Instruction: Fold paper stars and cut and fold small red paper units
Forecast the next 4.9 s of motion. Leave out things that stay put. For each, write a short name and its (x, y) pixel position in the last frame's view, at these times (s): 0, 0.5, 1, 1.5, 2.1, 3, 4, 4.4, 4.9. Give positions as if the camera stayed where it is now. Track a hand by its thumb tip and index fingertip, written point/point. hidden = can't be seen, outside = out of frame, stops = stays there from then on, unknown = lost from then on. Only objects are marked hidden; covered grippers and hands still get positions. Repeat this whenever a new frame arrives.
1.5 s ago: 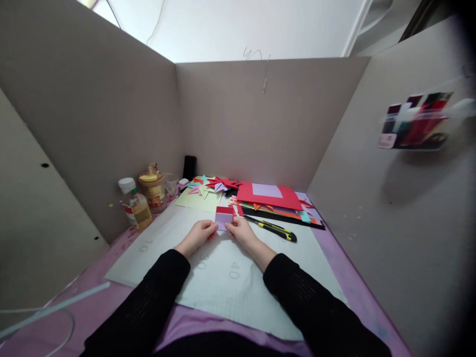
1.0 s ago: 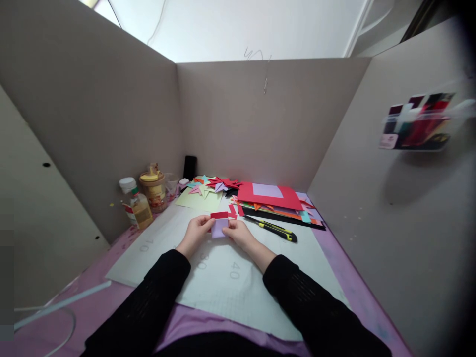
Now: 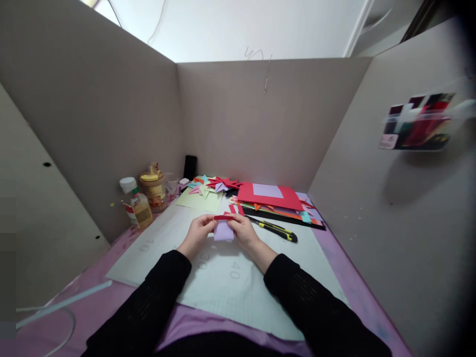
folded lilac, green and red paper stack: (224, 228) (221, 232) (219, 237) (219, 235) (221, 236) (211, 224) (212, 222) (214, 224) (220, 218)
left hand: (219, 222)/(221, 220) (217, 224)/(217, 220) (219, 225)/(217, 223) (221, 228)/(215, 225) (221, 227)/(223, 230) (207, 214)/(208, 216) (217, 222)/(199, 205) (220, 230)/(205, 203) (217, 221)/(212, 210)
right hand: (228, 223)/(223, 219) (231, 224)/(226, 223) (225, 233)/(219, 233) (222, 228)/(227, 235) (223, 231)/(224, 238) (221, 227)/(221, 223) (219, 225)/(222, 219) (221, 223)/(223, 218) (227, 221)/(232, 211)

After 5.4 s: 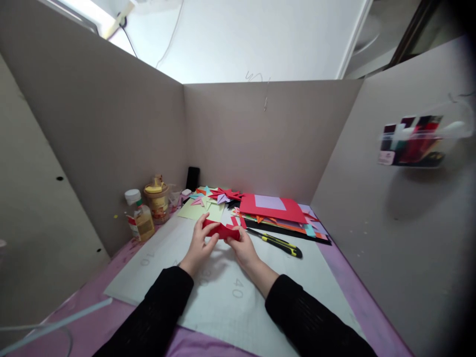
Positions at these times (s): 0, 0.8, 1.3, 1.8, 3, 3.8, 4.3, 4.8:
folded lilac, green and red paper stack: (222, 231) (228, 239) (231, 251) (219, 230) (184, 223) (182, 229) stops
red paper piece with folded edge: hidden (203, 225) (209, 230) (204, 230) (204, 230) (215, 232) (224, 233) (216, 243)
left hand: (218, 237)/(219, 228) (202, 228)/(196, 225) (215, 233)/(214, 231) (216, 238)/(219, 232) (179, 227)/(177, 219) (209, 232)/(210, 230) (210, 233)/(209, 229) (218, 236)/(211, 237)
right hand: (226, 238)/(231, 233) (238, 230)/(240, 224) (233, 235)/(231, 230) (233, 235)/(234, 224) (228, 237)/(232, 232) (225, 242)/(230, 228) (230, 245)/(227, 245) (225, 240)/(228, 232)

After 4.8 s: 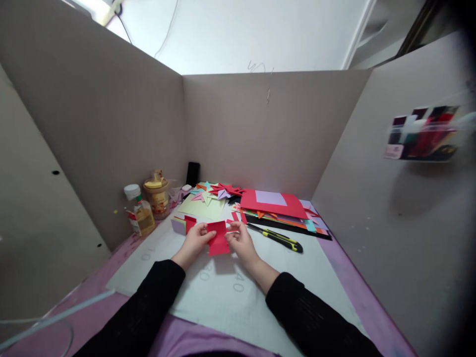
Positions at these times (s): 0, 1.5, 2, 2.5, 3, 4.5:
red paper piece with folded edge: (217, 238) (192, 214) (217, 225) (225, 231) (228, 242) (221, 250)
left hand: (219, 231)/(212, 232) (189, 213)/(189, 213) (220, 231)/(219, 232) (222, 229)/(221, 225) (222, 236)/(225, 232) (223, 236)/(222, 239)
right hand: (226, 235)/(229, 227) (222, 207)/(224, 199) (228, 235)/(226, 235) (232, 234)/(236, 236) (233, 237)/(233, 232) (228, 244)/(230, 249)

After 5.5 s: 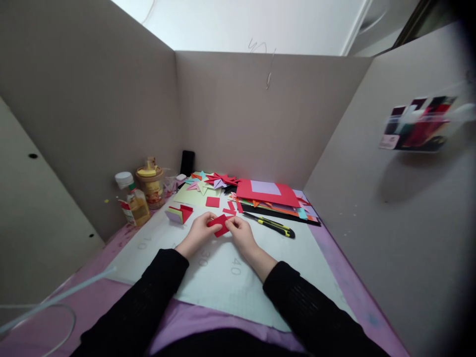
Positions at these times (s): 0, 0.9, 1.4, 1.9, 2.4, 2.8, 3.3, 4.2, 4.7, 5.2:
red paper piece with folded edge: (219, 225) (223, 220) (215, 230) (203, 217) (203, 218) (201, 217) (212, 232) stops
black and yellow utility knife: (274, 225) (274, 225) (274, 225) (259, 212) (249, 229) (230, 230) (241, 230) (239, 223) (240, 222) (243, 219)
left hand: (220, 225)/(216, 222) (221, 227)/(216, 224) (219, 222)/(217, 224) (202, 210)/(201, 212) (202, 212)/(198, 211) (201, 211)/(198, 208) (206, 226)/(206, 223) (217, 239)/(221, 232) (217, 241)/(220, 234) (212, 231)/(215, 232)
right hand: (227, 222)/(228, 228) (232, 221)/(234, 227) (231, 224)/(230, 227) (258, 216)/(256, 212) (241, 223)/(239, 217) (237, 237)/(226, 221) (246, 234)/(235, 224) (242, 226)/(232, 220) (244, 224)/(234, 217) (247, 223)/(238, 214)

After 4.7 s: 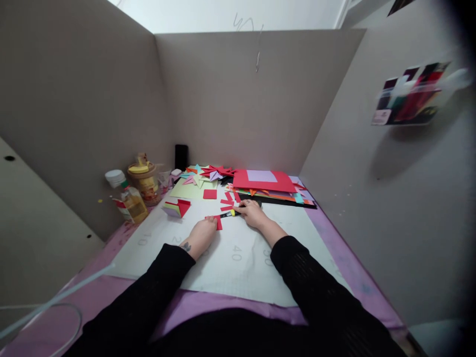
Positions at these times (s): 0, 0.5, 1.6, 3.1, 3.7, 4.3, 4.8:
red paper piece with folded edge: (214, 223) (214, 223) (224, 220) (216, 215) (215, 215) (215, 221) (217, 221)
black and yellow utility knife: (237, 211) (241, 208) (270, 193) (244, 219) (244, 221) (243, 213) (241, 212)
left hand: (216, 231)/(219, 224) (211, 222)/(214, 223) (227, 225)/(222, 218) (210, 219)/(221, 214) (211, 219)/(220, 217) (214, 215)/(210, 211) (217, 224)/(212, 225)
right hand: (241, 213)/(231, 207) (245, 211)/(235, 204) (268, 194)/(265, 189) (252, 222)/(240, 214) (253, 225)/(240, 219) (251, 216)/(242, 207) (249, 215)/(240, 206)

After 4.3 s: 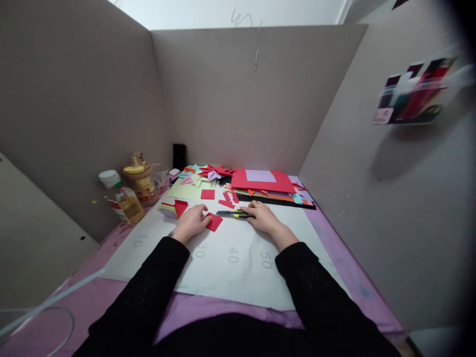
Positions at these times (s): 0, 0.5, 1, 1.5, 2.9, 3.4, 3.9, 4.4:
red paper piece with folded edge: (213, 222) (214, 222) (214, 222) (214, 222) (209, 224) (213, 211) stops
black and yellow utility knife: (241, 214) (239, 213) (240, 217) (240, 216) (243, 206) (247, 201) (242, 213) (243, 214)
left hand: (211, 216)/(207, 212) (214, 225)/(209, 226) (214, 224)/(209, 226) (214, 224)/(216, 216) (211, 216)/(205, 219) (205, 210)/(204, 207) (209, 211)/(213, 214) (209, 210)/(213, 210)
right hand: (249, 217)/(240, 208) (247, 216)/(238, 207) (249, 218)/(237, 213) (247, 215)/(236, 211) (252, 210)/(244, 200) (255, 207)/(249, 197) (250, 215)/(241, 207) (252, 214)/(243, 207)

